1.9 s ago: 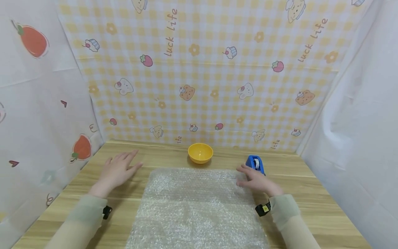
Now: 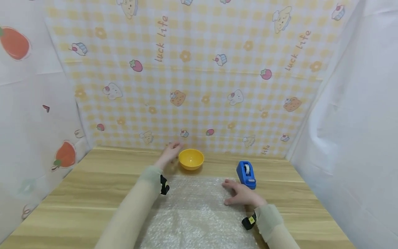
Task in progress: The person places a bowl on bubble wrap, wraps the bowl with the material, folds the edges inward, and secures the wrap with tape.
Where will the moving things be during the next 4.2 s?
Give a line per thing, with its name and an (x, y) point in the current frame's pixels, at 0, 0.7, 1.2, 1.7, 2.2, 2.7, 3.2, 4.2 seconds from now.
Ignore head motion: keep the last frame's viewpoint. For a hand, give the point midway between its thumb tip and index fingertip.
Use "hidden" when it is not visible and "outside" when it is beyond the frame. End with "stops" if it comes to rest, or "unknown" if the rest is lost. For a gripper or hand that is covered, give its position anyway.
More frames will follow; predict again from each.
yellow bowl: (191, 159) (191, 159) (192, 160) (192, 160) (191, 156) (194, 154) (195, 154) (197, 179)
left hand: (178, 144) (180, 153) (180, 156) (179, 156) (178, 153) (181, 149) (183, 151) (187, 172)

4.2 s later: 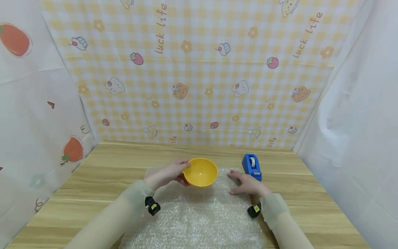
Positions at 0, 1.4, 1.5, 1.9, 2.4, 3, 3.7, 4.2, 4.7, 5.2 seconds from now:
yellow bowl: (201, 172) (200, 191) stops
left hand: (191, 166) (192, 181) (192, 181) (187, 174) (174, 184) (176, 190) (177, 189) (177, 189) (181, 190) (186, 194)
right hand: (226, 184) (227, 183) (226, 183) (226, 183) (229, 175) (233, 170) (239, 164) (238, 164) (235, 169) (231, 169)

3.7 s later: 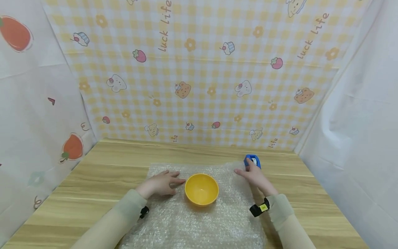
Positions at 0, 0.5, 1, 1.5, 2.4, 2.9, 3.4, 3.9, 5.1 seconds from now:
left hand: (178, 189) (178, 189) (182, 190) (188, 194) (190, 195) (190, 195) (189, 198) (188, 200) (186, 188)
right hand: (240, 165) (240, 165) (236, 170) (233, 169) (216, 180) (204, 190) (197, 197) (196, 201) (191, 212)

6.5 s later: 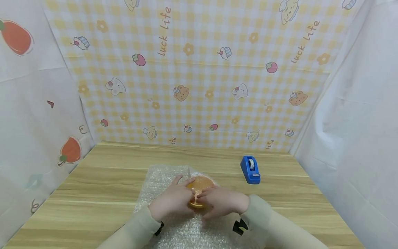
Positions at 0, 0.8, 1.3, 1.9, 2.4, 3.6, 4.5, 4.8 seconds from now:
bubble wrap sheet: (195, 214) (195, 213) (195, 213) (194, 213) (194, 213) (187, 215) stops
right hand: (196, 212) (226, 186) (232, 203) (227, 207) (223, 203) (213, 192) (210, 187) (208, 189)

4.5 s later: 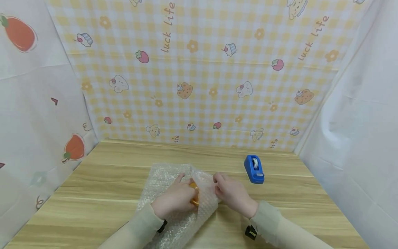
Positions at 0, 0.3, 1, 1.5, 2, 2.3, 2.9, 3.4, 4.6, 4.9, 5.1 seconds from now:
bubble wrap sheet: (188, 214) (188, 214) (189, 214) (188, 214) (187, 214) (187, 214) (183, 211) (179, 208) (178, 205) stops
left hand: (192, 210) (193, 208) (194, 205) (186, 206) (188, 204) (188, 207) (187, 199) (175, 169) (153, 160) (155, 159) (162, 163)
right hand: (213, 186) (211, 188) (204, 193) (203, 195) (197, 204) (195, 209) (193, 208) (192, 210) (193, 200) unknown

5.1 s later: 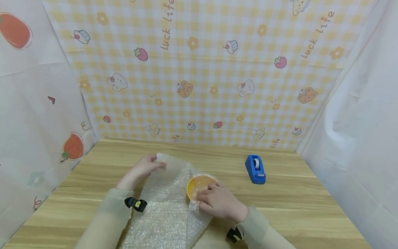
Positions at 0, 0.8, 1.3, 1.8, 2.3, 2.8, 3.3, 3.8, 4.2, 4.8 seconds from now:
bubble wrap sheet: (178, 205) (179, 207) (182, 210) (185, 212) (186, 213) (187, 213) (188, 214) stops
left hand: (161, 163) (174, 166) (189, 182) (197, 189) (200, 193) (201, 198) (205, 201) (204, 208) (205, 208) (199, 207)
right hand: (193, 201) (193, 201) (194, 201) (194, 202) (194, 201) (195, 202) (197, 208) (202, 200) (197, 207) (198, 205)

